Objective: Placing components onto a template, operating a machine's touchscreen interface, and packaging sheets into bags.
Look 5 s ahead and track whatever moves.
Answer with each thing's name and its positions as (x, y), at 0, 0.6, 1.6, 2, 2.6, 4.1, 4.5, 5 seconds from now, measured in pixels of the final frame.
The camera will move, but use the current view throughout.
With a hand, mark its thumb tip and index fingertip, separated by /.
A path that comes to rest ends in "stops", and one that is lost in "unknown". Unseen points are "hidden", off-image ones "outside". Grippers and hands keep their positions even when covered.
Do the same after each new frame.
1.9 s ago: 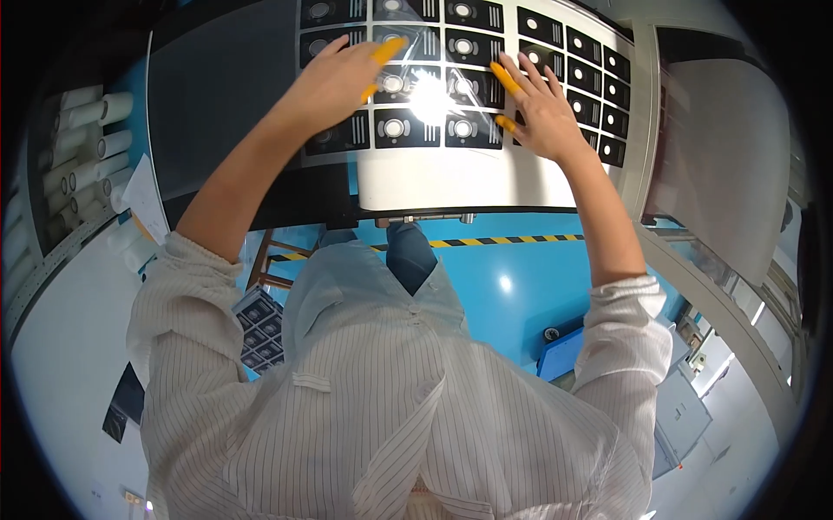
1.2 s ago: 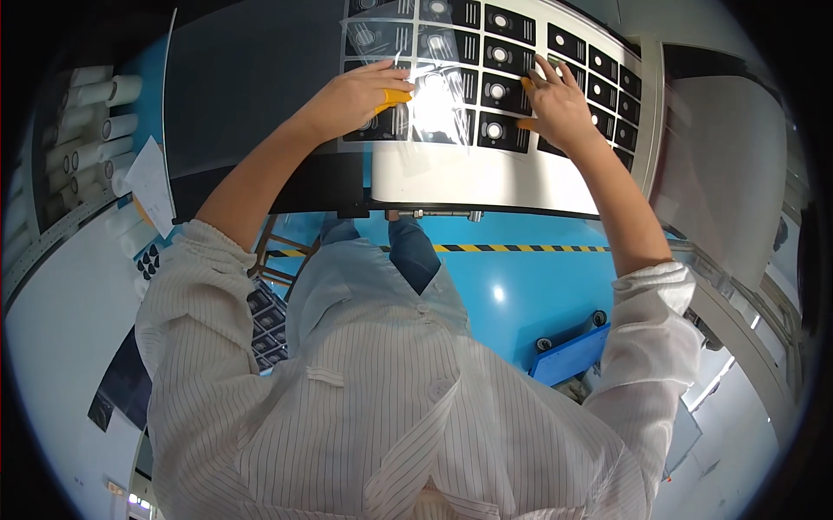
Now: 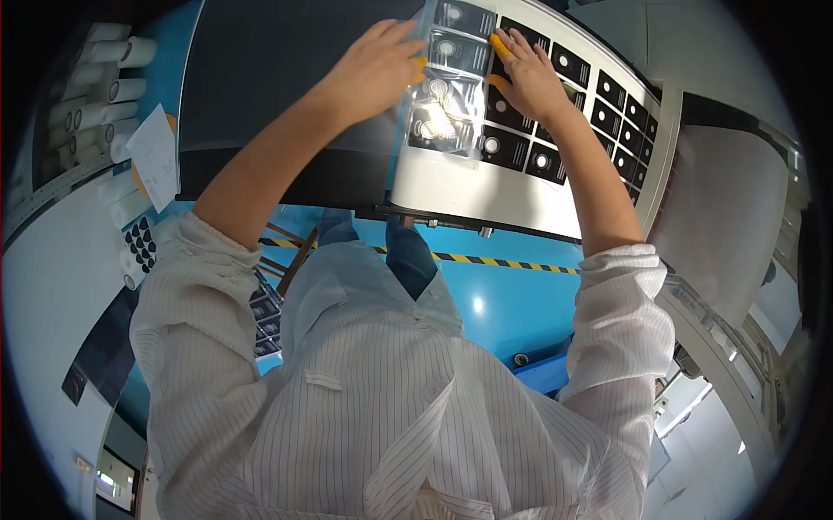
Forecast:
clear protective film: (436, 84) (417, 91) (250, 102) (127, 285) hidden hidden hidden hidden
sheet of black printed panels: (265, 317) (265, 317) (265, 317) (265, 317) (254, 312) (340, 64) (348, 62) (361, 64)
left hand: (393, 78)/(413, 59) (368, 77)/(386, 67) (182, 107)/(180, 76) (152, 294)/(143, 308) (238, 290)/(236, 280) (256, 5)/(260, 1) (276, 6)/(267, 7) (312, 9)/outside
right hand: (500, 73)/(496, 36) (492, 80)/(506, 40) (512, 122)/(509, 71) (391, 108)/(361, 58) (271, 276)/(260, 267) (442, 134)/(446, 137) (445, 137)/(453, 139) (478, 21)/(490, 9)

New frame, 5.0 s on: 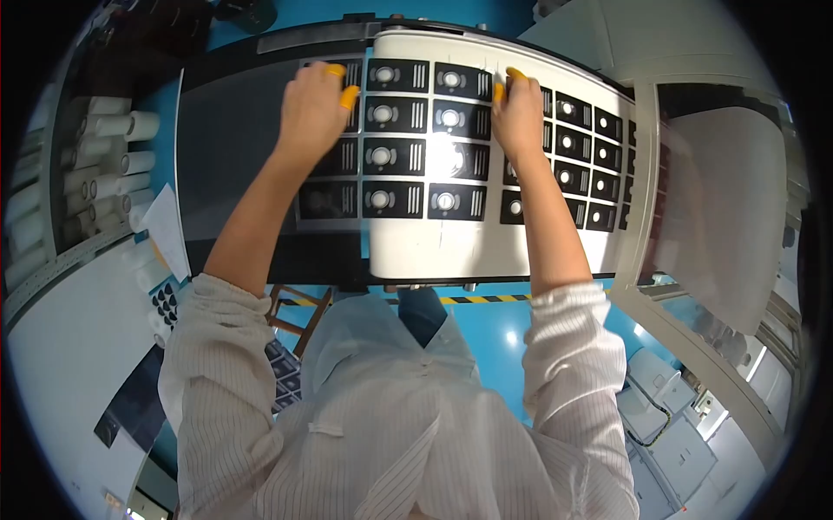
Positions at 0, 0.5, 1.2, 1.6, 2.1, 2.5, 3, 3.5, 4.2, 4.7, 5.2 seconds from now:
sheet of black printed panels: (396, 138) (391, 135) (396, 139) (396, 140) (398, 137) (400, 137) (407, 136) (406, 144) (416, 137) stops
clear protective film: (396, 138) (392, 136) (405, 141) (424, 142) (407, 144) (370, 163) (334, 171) (310, 180) (201, 234) (191, 331) hidden
sheet of black printed panels: (282, 373) (282, 373) (282, 373) (282, 373) (282, 373) (282, 373) (282, 373) (282, 373) (282, 373) (282, 373) (258, 366)
left hand: (350, 94)/(336, 78) (441, 127)/(437, 91) (396, 138)/(415, 116) (420, 152)/(442, 128) (398, 173)/(414, 165) (342, 178)/(364, 169) (282, 191)/(299, 186) (254, 189)/(269, 179) (149, 256)/(149, 241) (194, 329)/(203, 331) (239, 342)/(233, 339)
right hand: (499, 92)/(507, 77) (473, 87)/(471, 74) (485, 133)/(484, 95) (495, 162)/(488, 110) (498, 171)/(494, 120) (485, 172)/(484, 108) (456, 171)/(447, 101) (414, 161)/(408, 105) (426, 164)/(402, 87) (254, 251)/(217, 231) (254, 343)/(248, 332)

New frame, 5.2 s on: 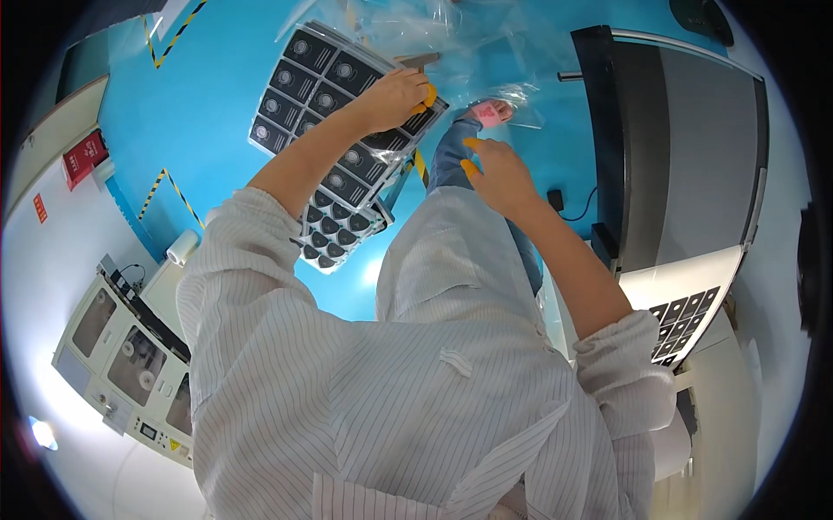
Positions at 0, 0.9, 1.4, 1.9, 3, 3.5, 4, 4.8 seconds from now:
sheet of black printed panels: (341, 117) (372, 122) (675, 361) (695, 262) (701, 248) (699, 248) (709, 268) (697, 282)
clear protective film: hidden (383, 128) (681, 383) (693, 259) (694, 236) (682, 226) (695, 257) (683, 254)
left hand: (420, 111)/(421, 100) (304, 70)/(266, 34) (731, 304)/(724, 304) (756, 212)/(756, 208) (725, 186)/(733, 167) (696, 264)/(705, 254) (700, 266)/(720, 260) (713, 225)/(712, 241)
right hand: (468, 165)/(471, 145) (440, 158)/(446, 132) (693, 455)/(710, 442) (668, 311)/(665, 310) (671, 298)/(667, 304) (711, 288)/(712, 291) (703, 268)/(707, 277) (682, 279)/(693, 273)

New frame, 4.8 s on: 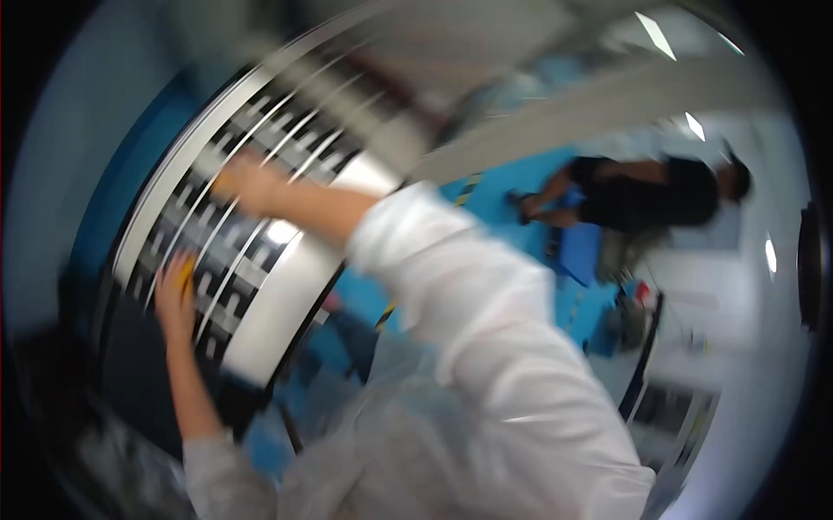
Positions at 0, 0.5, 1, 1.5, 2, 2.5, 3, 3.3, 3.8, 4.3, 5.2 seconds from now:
sheet of black printed panels: (221, 240) (206, 262) (209, 253) (217, 241) (217, 237) (223, 232) (219, 221) (223, 206) stops
clear protective film: (228, 240) (209, 240) (214, 259) (209, 295) (195, 316) (199, 331) (185, 354) (194, 462) (286, 513) hidden hidden
sheet of black printed panels: (347, 480) (347, 480) (347, 480) (347, 480) (347, 480) (347, 480) (347, 480) (347, 480) (347, 480) (337, 510) outside
left hand: (184, 278)/(189, 257) (249, 248)/(248, 244) (209, 289)/(207, 276) (192, 331)/(189, 320) (184, 364)/(179, 354) (181, 386)/(176, 374) (167, 408)/(160, 399) outside (282, 497)/(283, 499) (304, 483)/(296, 481) (318, 509)/(303, 508)
right hand: (242, 203)/(226, 193) (271, 198)/(251, 193) (247, 208)/(223, 193) (223, 211)/(215, 197) (221, 240)/(189, 217) (244, 251)/(203, 226) (246, 242)/(208, 209) (250, 241)/(197, 210) (265, 454)/(249, 474) (306, 465)/(297, 465) (303, 494)/(304, 495)

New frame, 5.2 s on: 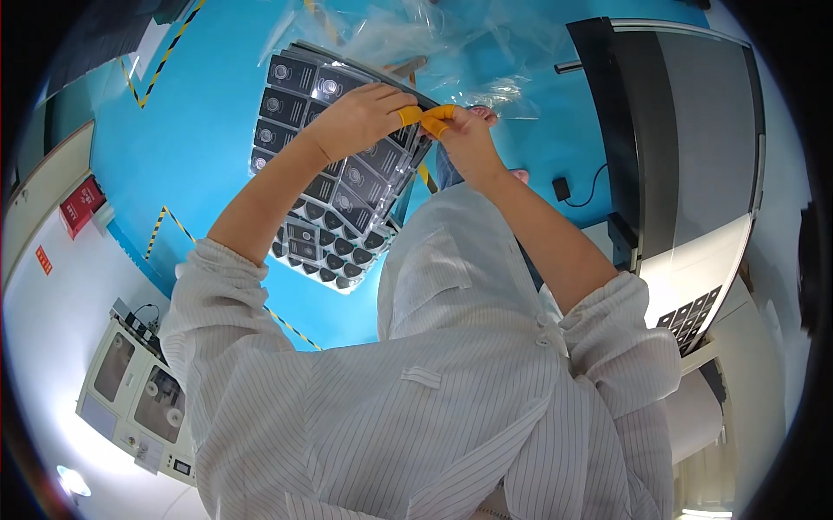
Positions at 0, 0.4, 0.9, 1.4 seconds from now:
sheet of black printed panels: (345, 136) (329, 140) (564, 179) (709, 245)
left hand: (384, 124)/(415, 111) (349, 136)/(366, 117) (631, 75)/(638, 9) (772, 221)/(774, 207)
right hand: (430, 124)/(421, 116) (345, 201)/(359, 148) (750, 465)/(754, 447) (687, 317)/(687, 309)

